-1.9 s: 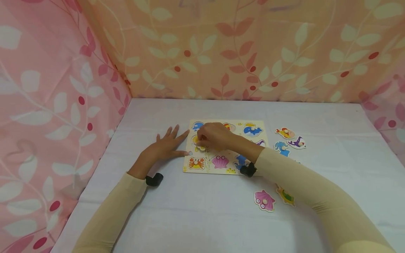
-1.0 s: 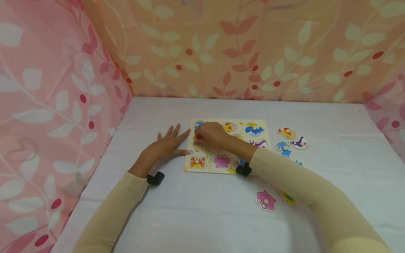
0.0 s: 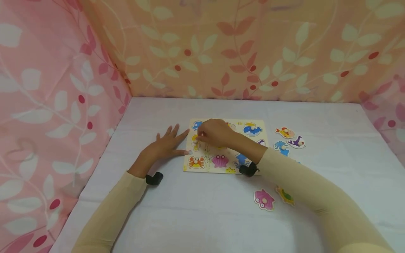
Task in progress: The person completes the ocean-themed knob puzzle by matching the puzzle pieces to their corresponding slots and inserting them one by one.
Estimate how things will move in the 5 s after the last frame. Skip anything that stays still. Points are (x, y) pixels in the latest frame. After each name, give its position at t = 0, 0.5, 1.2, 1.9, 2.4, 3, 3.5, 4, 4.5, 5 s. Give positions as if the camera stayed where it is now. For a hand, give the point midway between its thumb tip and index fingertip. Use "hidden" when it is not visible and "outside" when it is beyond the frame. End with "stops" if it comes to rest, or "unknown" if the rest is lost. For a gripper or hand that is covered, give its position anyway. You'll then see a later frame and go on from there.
pink shell puzzle piece: (264, 200) (264, 200) (264, 200) (264, 200) (264, 200) (267, 200) (260, 188) (244, 170) (230, 163) (221, 160)
right hand: (197, 139) (216, 144) (244, 169) (260, 204) (263, 205) (264, 205) (258, 191) (243, 171) (230, 165) (219, 161)

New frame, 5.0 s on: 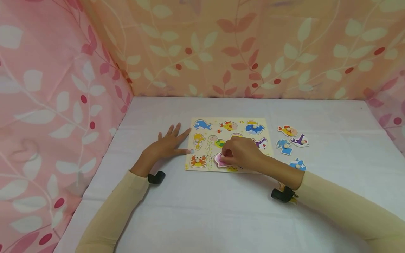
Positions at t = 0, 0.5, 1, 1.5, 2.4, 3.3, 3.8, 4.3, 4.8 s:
green and yellow turtle puzzle piece: (289, 193) (289, 193) (289, 193) (289, 193) (289, 193) (290, 191) (289, 190) (289, 186) (276, 173)
right hand: (221, 160) (217, 159) (218, 159) (230, 155) (280, 178) (286, 192) (288, 193) (288, 189) (275, 177)

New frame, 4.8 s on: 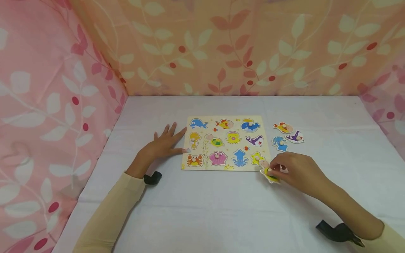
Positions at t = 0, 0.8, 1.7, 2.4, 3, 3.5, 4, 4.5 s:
green and yellow turtle puzzle piece: (270, 172) (242, 152) (219, 143) (215, 141) stops
right hand: (270, 175) (243, 155) (218, 143) (213, 142) (211, 142) (211, 142) (231, 132) (270, 144)

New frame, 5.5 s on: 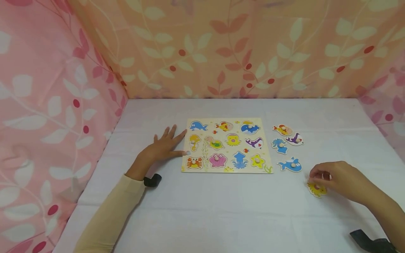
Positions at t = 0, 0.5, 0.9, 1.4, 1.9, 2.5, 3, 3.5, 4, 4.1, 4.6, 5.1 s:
yellow jellyfish puzzle piece: (317, 187) (316, 187) (315, 188) (314, 186) (304, 180) (282, 166) (265, 157) (251, 149) (241, 144) (240, 143) (234, 140) (233, 139)
right hand: (310, 183) (316, 190) (319, 191) (317, 189) (305, 180) (283, 168) (267, 157) (250, 149) (240, 144) (239, 143) (234, 140) (231, 140)

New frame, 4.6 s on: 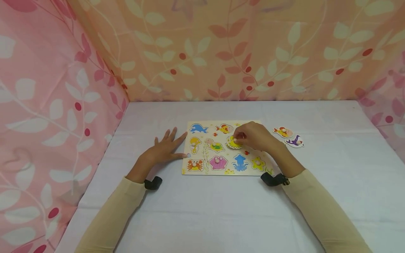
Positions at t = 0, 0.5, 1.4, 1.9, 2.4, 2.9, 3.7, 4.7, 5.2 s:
right hand: (234, 142) (232, 142) (231, 142) (231, 142) (232, 142) (232, 142) (231, 143) (260, 142) (286, 159)

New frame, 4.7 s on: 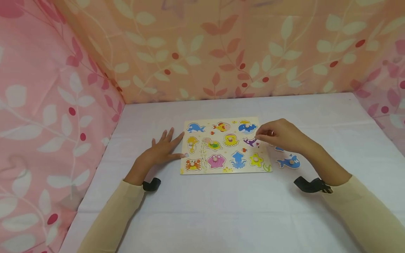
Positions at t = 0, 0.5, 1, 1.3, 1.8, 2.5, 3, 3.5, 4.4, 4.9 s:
blue shark puzzle piece: (290, 162) (290, 162) (290, 163) (289, 163) (289, 162) (290, 166) (290, 166) (288, 160) (253, 143) (225, 133)
right hand: (256, 139) (283, 155) (290, 164) (292, 166) (293, 165) (290, 166) (292, 167) (290, 162) (255, 143) (226, 133)

